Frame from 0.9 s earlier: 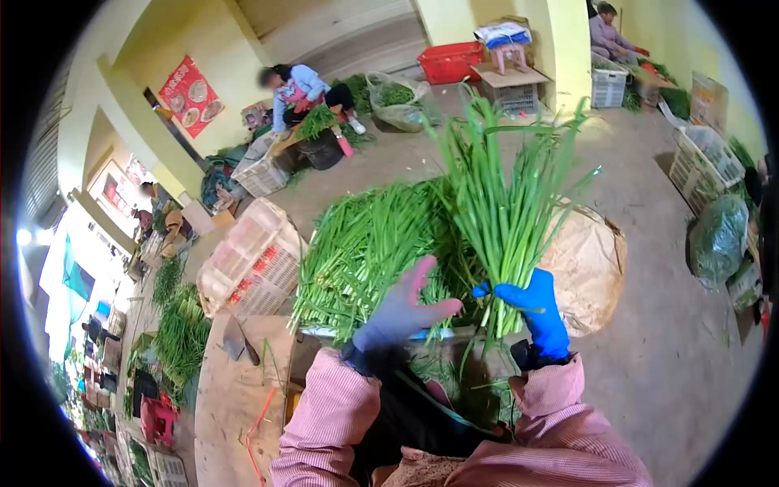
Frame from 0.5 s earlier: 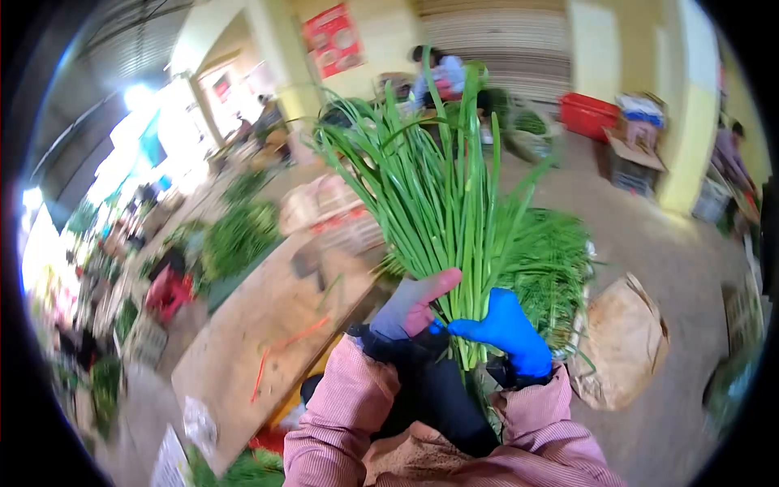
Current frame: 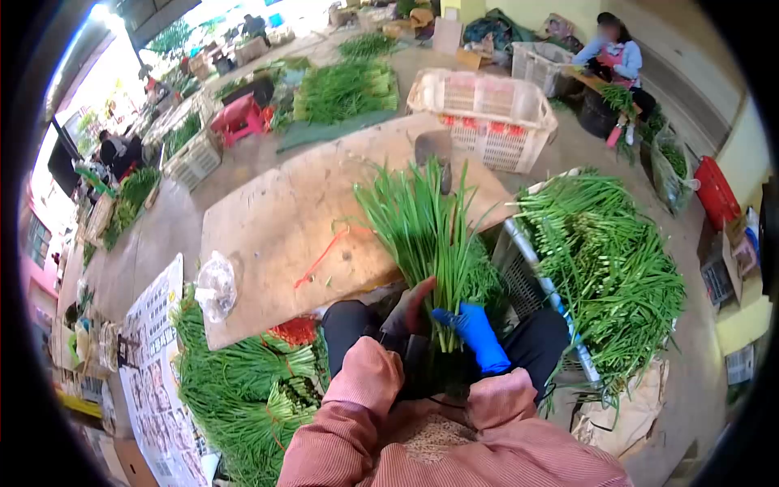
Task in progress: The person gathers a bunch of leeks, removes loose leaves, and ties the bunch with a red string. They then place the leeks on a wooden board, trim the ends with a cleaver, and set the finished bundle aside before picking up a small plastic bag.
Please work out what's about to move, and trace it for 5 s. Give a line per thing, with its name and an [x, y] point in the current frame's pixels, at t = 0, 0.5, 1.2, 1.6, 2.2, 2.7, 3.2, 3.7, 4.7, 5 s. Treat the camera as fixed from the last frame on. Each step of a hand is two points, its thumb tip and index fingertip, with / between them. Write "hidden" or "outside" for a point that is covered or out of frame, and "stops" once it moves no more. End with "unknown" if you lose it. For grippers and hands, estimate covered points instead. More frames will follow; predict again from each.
bunch of green leeks: [435, 250] [422, 251] [418, 258] [418, 254] [421, 252] [414, 248] stops
single loose leek leaf: hidden hidden hidden hidden hidden hidden [462, 270] [462, 282] [477, 260] [487, 276]
left hand: [431, 279]/[448, 279] [433, 314]/[445, 307] [428, 315]/[447, 307] [422, 315]/[448, 306] [418, 310]/[444, 298] [411, 313]/[439, 300] [416, 316]/[436, 309] [421, 316]/[430, 311] [427, 314]/[434, 309] [427, 315]/[434, 311]
right hand: [436, 309]/[437, 307] [437, 303]/[444, 317] [446, 296]/[457, 314] [449, 300]/[461, 310] [457, 337]/[455, 343] [443, 278]/[447, 289] [451, 267]/[453, 276] [455, 276]/[450, 276] [516, 219]/[506, 215] [476, 258]/[467, 251]

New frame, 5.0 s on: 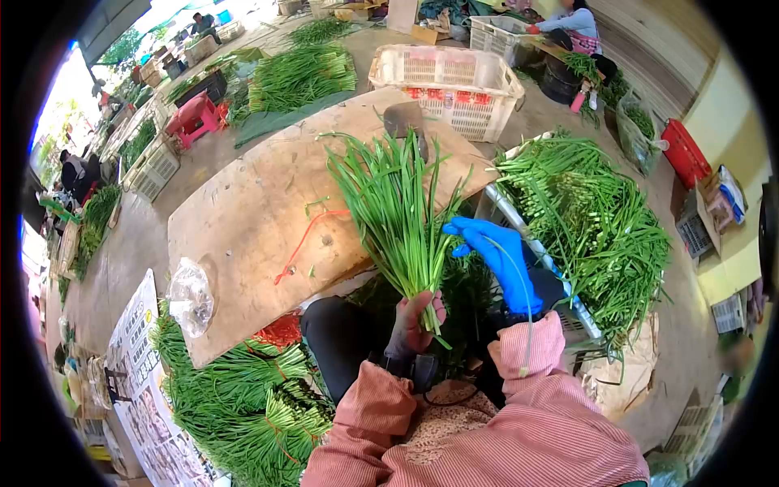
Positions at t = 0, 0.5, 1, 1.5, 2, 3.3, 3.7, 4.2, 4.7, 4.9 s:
bunch of green leeks: [402, 224] [396, 224] [391, 224] [395, 220] [389, 213] [400, 235] [392, 235] [397, 237] stops
single loose leek leaf: [489, 241] [487, 274] [552, 297] hidden hidden hidden hidden hidden hidden hidden
left hand: [426, 292]/[431, 287] [427, 280]/[430, 280] [432, 275]/[431, 274] [434, 290]/[431, 282] [440, 298]/[435, 286] [436, 298]/[431, 289] [429, 305]/[430, 295] [424, 305]/[431, 291] [434, 310]/[433, 298] [433, 309]/[433, 298]
right hand: [476, 224]/[463, 218] [524, 263]/[497, 258] [575, 245]/[538, 254] [416, 198]/[415, 199] [386, 233]/[392, 230] outside [423, 296]/[426, 302] [433, 281]/[435, 288] [429, 290]/[429, 286] [447, 278]/[441, 275]

